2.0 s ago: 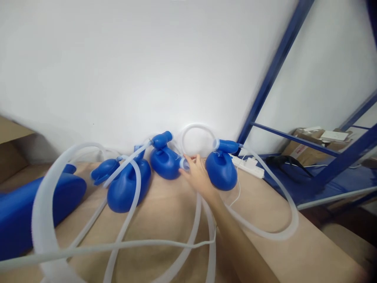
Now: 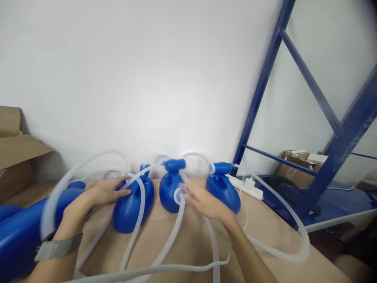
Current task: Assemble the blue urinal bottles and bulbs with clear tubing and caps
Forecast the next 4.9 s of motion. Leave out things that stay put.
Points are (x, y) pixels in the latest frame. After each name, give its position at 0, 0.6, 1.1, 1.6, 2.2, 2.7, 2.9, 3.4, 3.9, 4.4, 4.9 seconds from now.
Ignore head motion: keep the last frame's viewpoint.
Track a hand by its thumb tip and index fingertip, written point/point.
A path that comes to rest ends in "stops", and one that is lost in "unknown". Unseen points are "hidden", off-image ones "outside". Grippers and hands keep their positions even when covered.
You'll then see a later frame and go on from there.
blue urinal bottle: (171, 193) (169, 194) (169, 196) (170, 194) (171, 227) (174, 231) (174, 231) (174, 231) (174, 231) (174, 231) (180, 221)
blue funnel bulb: (174, 165) (173, 165) (175, 166) (175, 165) (175, 185) (181, 191) (181, 190) (181, 191) (180, 191) (178, 192) (185, 185)
clear corrugated tube with cap: (59, 189) (47, 187) (55, 185) (73, 181) (37, 198) (36, 196) (40, 194) (42, 192) (42, 192) (41, 192) (45, 200)
clear lid with ring: hidden hidden hidden (187, 166) (191, 185) hidden hidden hidden hidden hidden hidden
left hand: (133, 187)/(131, 178) (138, 170)/(137, 173) (155, 177)/(155, 176) (142, 188)/(148, 173) (161, 181)/(162, 179) (164, 181)/(165, 184) (164, 180)/(164, 185) (162, 180)/(163, 186) (156, 183)/(160, 186) (153, 183)/(157, 189) (146, 183)/(157, 181)
right hand: (184, 194)/(178, 186) (181, 206)/(176, 195) (178, 212)/(173, 190) (178, 214)/(172, 199) (188, 257)/(170, 234) (177, 201)/(178, 181) (177, 205)/(178, 180) (177, 203)/(177, 180) (176, 203)/(176, 180) (176, 205)/(174, 181) (182, 197)/(181, 172)

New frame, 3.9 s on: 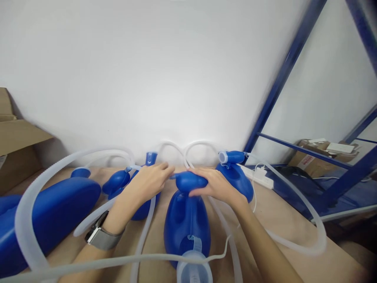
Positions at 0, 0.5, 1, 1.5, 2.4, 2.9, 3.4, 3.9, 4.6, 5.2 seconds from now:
blue urinal bottle: (187, 224) (187, 224) (194, 216) (190, 219) (190, 212) (192, 209) (190, 216) stops
blue funnel bulb: (191, 182) (189, 185) (198, 179) (195, 180) (197, 178) (200, 176) (216, 183) (199, 191) (181, 189) (156, 188)
clear corrugated tube with cap: (37, 186) (34, 187) (42, 197) (30, 192) (19, 201) (29, 203) stops
clear lid with ring: hidden hidden hidden hidden hidden hidden hidden (231, 171) (194, 175) (217, 187)
left hand: (164, 174)/(168, 176) (161, 174)/(166, 180) (154, 173)/(166, 172) (182, 183)/(171, 179) (179, 217)/(172, 195) (194, 213)/(193, 188) (187, 187)/(179, 153) (197, 199)/(197, 165) (176, 192)/(180, 168) (158, 196)/(158, 171)
right hand: (187, 195)/(186, 170) (188, 197)/(184, 172) (194, 189)/(192, 162) (192, 190)/(190, 170) (201, 173)/(199, 163) (209, 166)/(206, 170) (227, 159)/(221, 162) (240, 149)/(230, 159) (190, 181)/(196, 189) (217, 189)/(219, 195)

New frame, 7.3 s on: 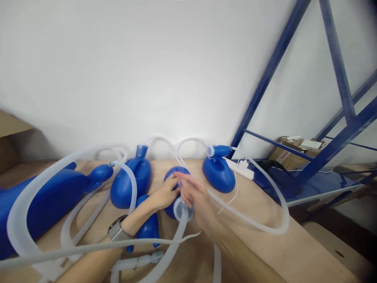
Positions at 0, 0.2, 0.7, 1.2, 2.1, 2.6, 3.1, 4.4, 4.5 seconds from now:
blue urinal bottle: (175, 184) (175, 184) (167, 177) (168, 178) (166, 180) (164, 179) (165, 177) (168, 174) (167, 174)
clear corrugated tube with cap: (33, 187) (40, 185) (22, 191) (28, 207) stops
white plastic ring: hidden hidden (175, 190) (174, 189) (176, 188) (179, 184) (180, 181) (169, 188) (168, 188)
right hand: (181, 175)/(173, 174) (181, 186)/(169, 183) (185, 225)/(169, 202) (170, 200)/(178, 201) (172, 190)/(174, 197) (174, 184)/(179, 194) (175, 183)/(177, 190) (160, 192)/(154, 169) (161, 192)/(154, 168)

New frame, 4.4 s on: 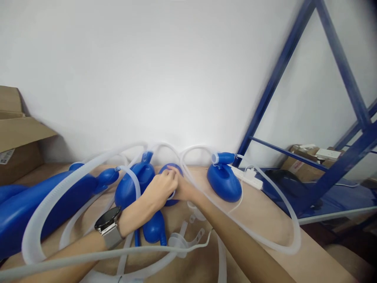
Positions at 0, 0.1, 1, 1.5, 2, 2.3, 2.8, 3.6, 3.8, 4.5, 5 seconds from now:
blue urinal bottle: (171, 179) (170, 180) (174, 182) (174, 182) (177, 175) stops
white plastic ring: (171, 193) (171, 194) (165, 185) (165, 183) (177, 238) (168, 219) (170, 214) (174, 205) stops
blue urinal bottle: (224, 183) (224, 183) (224, 183) (224, 183) (224, 183) (225, 184) (229, 199) (247, 203) stops
blue funnel bulb: (226, 158) (226, 158) (226, 158) (226, 158) (226, 158) (227, 158) (223, 167) (222, 168) (221, 168) (221, 170) (227, 170)
clear lid with ring: (215, 158) (215, 158) (215, 158) (215, 158) (215, 158) (215, 159) (211, 164) (211, 165) (187, 212) (195, 213) (191, 211)
clear corrugated tube with cap: (293, 250) (293, 250) (293, 250) (293, 250) (293, 250) (304, 249) (334, 270) stops
left hand: (164, 183)/(174, 178) (164, 184)/(173, 178) (166, 183)/(163, 190) (164, 181)/(164, 189) (171, 245)/(170, 252) (162, 223)/(164, 223) (214, 162)/(207, 159) (198, 169)/(196, 166) (193, 187)/(193, 182) (191, 197)/(198, 195) (222, 177)/(219, 164)
right hand: (163, 198)/(159, 174) (164, 197)/(159, 173) (162, 191)/(157, 177) (162, 192)/(157, 176) (188, 175)/(193, 155) (226, 172)/(228, 170) (213, 171)/(218, 158) (213, 170)/(217, 160) (213, 171)/(216, 161) (213, 176)/(215, 161) (236, 167)/(243, 172)

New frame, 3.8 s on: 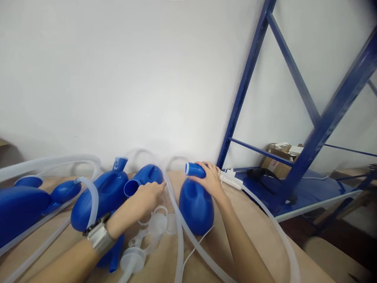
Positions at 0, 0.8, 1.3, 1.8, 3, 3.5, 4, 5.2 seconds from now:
blue urinal bottle: (196, 206) (196, 206) (196, 206) (196, 206) (196, 206) (198, 203) (199, 202) (203, 200)
blue funnel bulb: (196, 170) (196, 172) (201, 172) (200, 173) (196, 167) (180, 168) (189, 166) (149, 231)
clear corrugated tube with cap: (294, 267) (294, 267) (297, 268) (294, 267) (274, 221) (281, 264) (281, 264) (269, 240)
left hand: (168, 193)/(169, 187) (161, 204)/(169, 201) (199, 180)/(197, 166) (196, 180)/(195, 169) (195, 174)/(193, 162) (178, 178)/(179, 165) (186, 173)/(194, 171) (187, 156)/(185, 153)
right hand: (190, 174)/(194, 163) (190, 179)/(193, 164) (212, 168)/(219, 172) (217, 166)/(216, 164) (232, 148)/(229, 145) unknown

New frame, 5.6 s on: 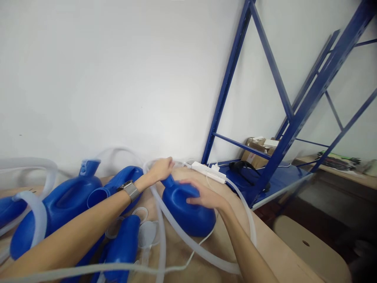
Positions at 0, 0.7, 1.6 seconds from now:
blue urinal bottle: (188, 208) (188, 198) (164, 220)
clear corrugated tube with cap: (253, 240) (235, 248) (235, 248)
white plastic ring: hidden (100, 242) outside
left hand: (176, 166)/(173, 164) (134, 197)/(135, 193) unknown
right hand: (186, 202)/(179, 182) (186, 182)/(188, 169) (65, 216)/(68, 196)

